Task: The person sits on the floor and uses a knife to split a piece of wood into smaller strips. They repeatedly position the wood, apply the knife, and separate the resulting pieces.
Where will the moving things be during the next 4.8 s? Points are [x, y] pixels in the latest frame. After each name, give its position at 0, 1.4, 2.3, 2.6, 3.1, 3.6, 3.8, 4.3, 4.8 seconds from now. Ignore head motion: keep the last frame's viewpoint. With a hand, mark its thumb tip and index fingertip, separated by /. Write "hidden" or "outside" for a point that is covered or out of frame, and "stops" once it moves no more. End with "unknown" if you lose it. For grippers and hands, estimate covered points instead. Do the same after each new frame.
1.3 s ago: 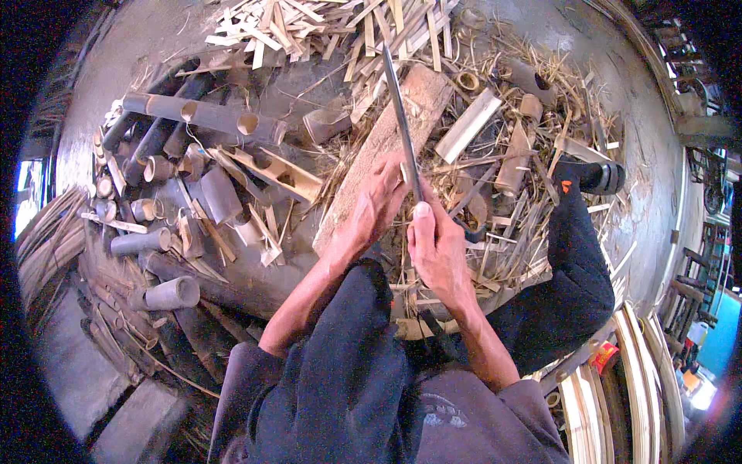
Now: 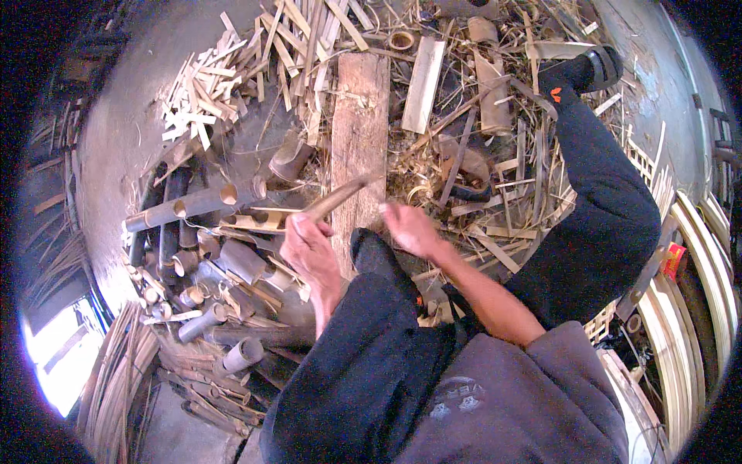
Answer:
long knife with black handle: [376, 195] [369, 172] [357, 182] [355, 182] [354, 170] [348, 165] [350, 157] [350, 147] [351, 166]
flat bamboo strip: [335, 200] [356, 186] [364, 187] [364, 186] [362, 184] [363, 187] [364, 181] [343, 186] [356, 182]
left hand: [301, 216]/[317, 228] [367, 188]/[355, 181] [375, 196]/[365, 184] [374, 196]/[364, 182] [373, 192]/[361, 180] [374, 195]/[362, 183] [375, 189]/[363, 176] [368, 221]/[338, 194] [352, 201]/[324, 179]
right hand: [380, 213]/[389, 219] [399, 206]/[386, 216] [387, 208]/[394, 245] [384, 211]/[389, 244] [383, 218]/[375, 189] [386, 221]/[377, 189] [388, 218]/[381, 188] [384, 226]/[375, 188] [387, 210]/[385, 189]

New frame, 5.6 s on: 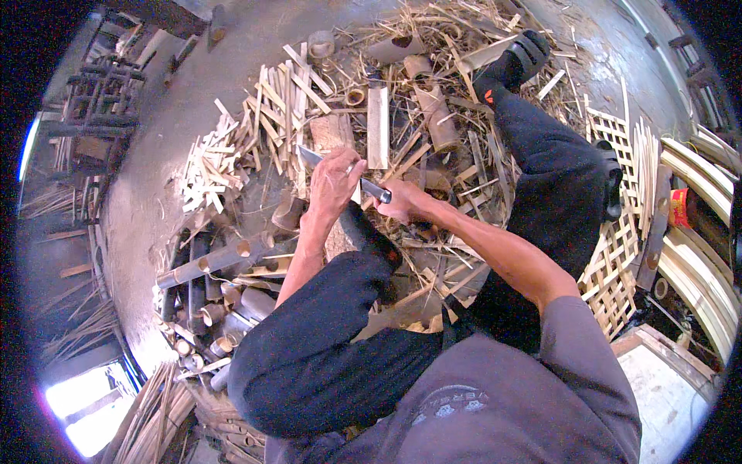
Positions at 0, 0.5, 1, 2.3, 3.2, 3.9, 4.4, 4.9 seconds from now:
long knife with black handle: [347, 177] [353, 183] [352, 213] [388, 230] [365, 246] [369, 229] [338, 252] [351, 240]
flat bamboo strip: [356, 186] [355, 181] [351, 187] [280, 233] [310, 246] [297, 231] [320, 239] [337, 234]
left hand: [364, 165]/[356, 165] [364, 169]/[357, 168] [358, 171]/[347, 170] [256, 252]/[262, 256] [291, 253]/[305, 251] [300, 221]/[285, 219] [328, 255]/[334, 243] [346, 266]/[351, 252]
right hand: [379, 208]/[381, 205] [388, 205]/[396, 203] [386, 240]/[392, 238] [412, 255]/[404, 230] [375, 255]/[392, 261] [392, 248]/[405, 252] [382, 238]/[380, 225] [395, 224]/[398, 211]

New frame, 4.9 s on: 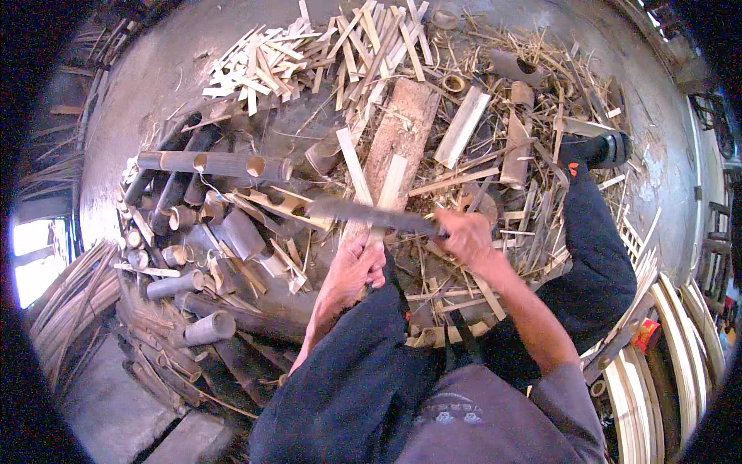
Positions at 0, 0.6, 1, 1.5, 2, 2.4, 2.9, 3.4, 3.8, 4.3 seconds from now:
long knife with black handle: [385, 218] [458, 188] [445, 196] [400, 213] [390, 211] [368, 220] [379, 210] [384, 213] [385, 220] [406, 199]
flat bamboo strip: [385, 209] [245, 95] hidden hidden hidden hidden hidden hidden hidden hidden
flat pale bamboo strip: [356, 174] [356, 174] [353, 177] [344, 204] [347, 208] [334, 204] [328, 189] [327, 184] [339, 201] [337, 169]
left hand: [380, 247]/[388, 234] [262, 100]/[257, 109] [358, 153]/[339, 151] [299, 202]/[305, 190] [301, 212]/[320, 211] [298, 195]/[310, 196] [320, 189]/[322, 196] [303, 176]/[316, 184] [329, 201]/[334, 215] [355, 185]/[356, 179]
right hand: [438, 226]/[446, 216] [465, 232]/[472, 230] [452, 243]/[459, 248] [415, 255]/[428, 260] [396, 239]/[403, 255] [397, 237]/[404, 247] [400, 237]/[403, 255] [404, 243]/[416, 249] [403, 240]/[410, 250] [417, 240]/[429, 238]

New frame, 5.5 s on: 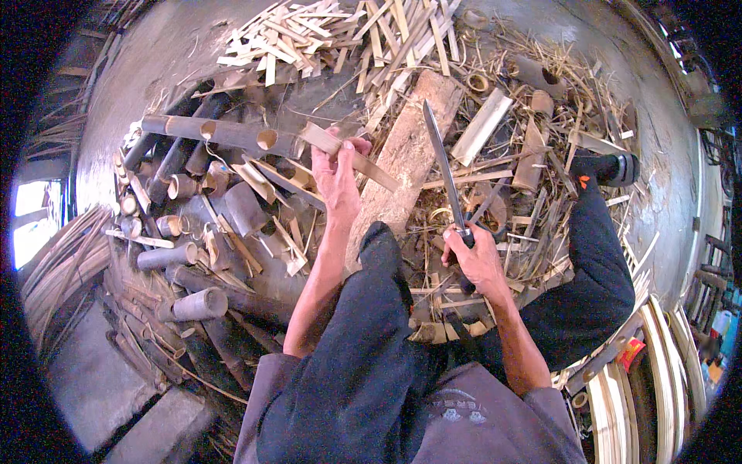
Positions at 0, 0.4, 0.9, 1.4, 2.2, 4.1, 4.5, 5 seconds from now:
long knife with black handle: [448, 180] [433, 164] [427, 172] [428, 175] [428, 170] [425, 155] [405, 160] [393, 165]
flat pale bamboo strip: [351, 159] [394, 178] [416, 187] [419, 189] [423, 188] [427, 191] [418, 194] [400, 189]
left hand: [350, 145]/[340, 132] [373, 168]/[398, 164] [406, 180]/[423, 182] [410, 181]/[424, 175] [414, 180]/[426, 191] [417, 176]/[430, 186] [398, 180]/[419, 185] [411, 195]/[386, 161]
right hand: [448, 232]/[447, 238] [437, 229]/[445, 187] [450, 206]/[436, 247] [451, 207]/[435, 243] [441, 214]/[433, 196] [445, 228]/[438, 202] [436, 221]/[432, 188] [421, 208]/[423, 189]

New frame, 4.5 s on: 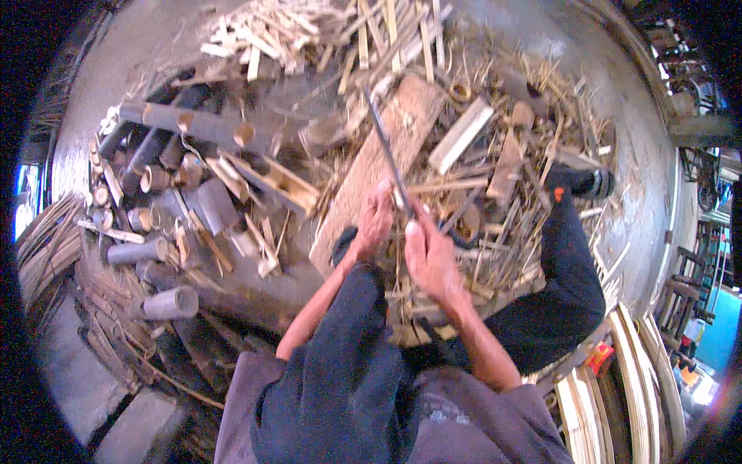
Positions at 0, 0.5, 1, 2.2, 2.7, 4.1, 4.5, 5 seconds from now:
long knife with black handle: [392, 166] [377, 168] [341, 193] [374, 171] [365, 174] [380, 214] [385, 232] [394, 216]
flat pale bamboo strip: [399, 198] [383, 193] [366, 203] [386, 163] [382, 163] [361, 183] [302, 168] [324, 186]
thin pale bamboo strip: hidden hidden hidden hidden hidden [335, 198] [281, 193] [280, 192]
left hand: [380, 183]/[400, 189] [393, 200]/[371, 164] [362, 217]/[344, 195] [404, 140]/[387, 131] [397, 147]/[384, 136] [321, 179]/[315, 184] [261, 163]/[258, 155] [309, 177]/[309, 181]
right hand: [417, 228]/[416, 195] [401, 213]/[405, 194] [360, 255]/[368, 240] [394, 205]/[399, 195] [384, 209]/[389, 204] [387, 247]/[391, 244] [394, 271]/[405, 252] [399, 261]/[408, 257]

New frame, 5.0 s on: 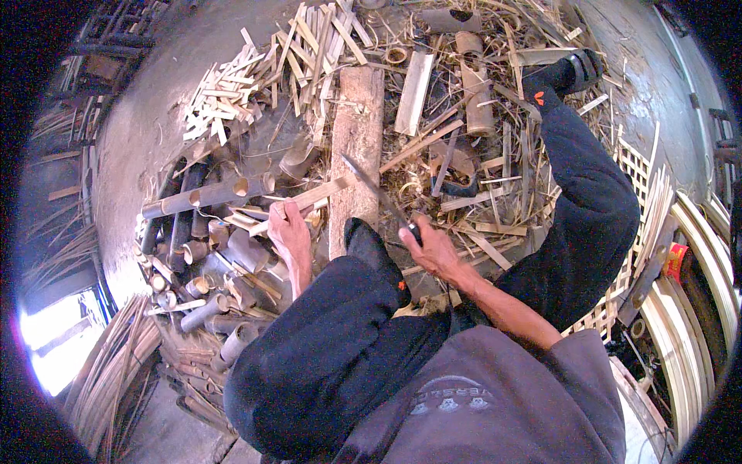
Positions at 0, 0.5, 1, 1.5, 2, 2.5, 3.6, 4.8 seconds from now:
long knife with black handle: [381, 196] [332, 216] [338, 208] [378, 203] [378, 199] [380, 201] [388, 200] [373, 196]
flat pale bamboo strip: [305, 200] [318, 196] [320, 196] [313, 196] [313, 202] [314, 203] hidden hidden
thin pale bamboo strip: [278, 220] [278, 220] [278, 220] [278, 220] [278, 220] [278, 220] [301, 216] [321, 197]
left hand: [287, 198]/[293, 201] [289, 199]/[300, 205] [290, 198]/[302, 202] [291, 194]/[301, 194] [283, 204]/[291, 202] [296, 206]/[303, 197] [273, 218]/[277, 226] [299, 203]/[308, 206]
right hand: [401, 234]/[415, 227] [373, 237]/[385, 241] [381, 227]/[391, 233] [392, 223]/[400, 229] [393, 224]/[400, 230] [396, 224]/[405, 226] [405, 223]/[418, 219] [389, 226]/[402, 229]

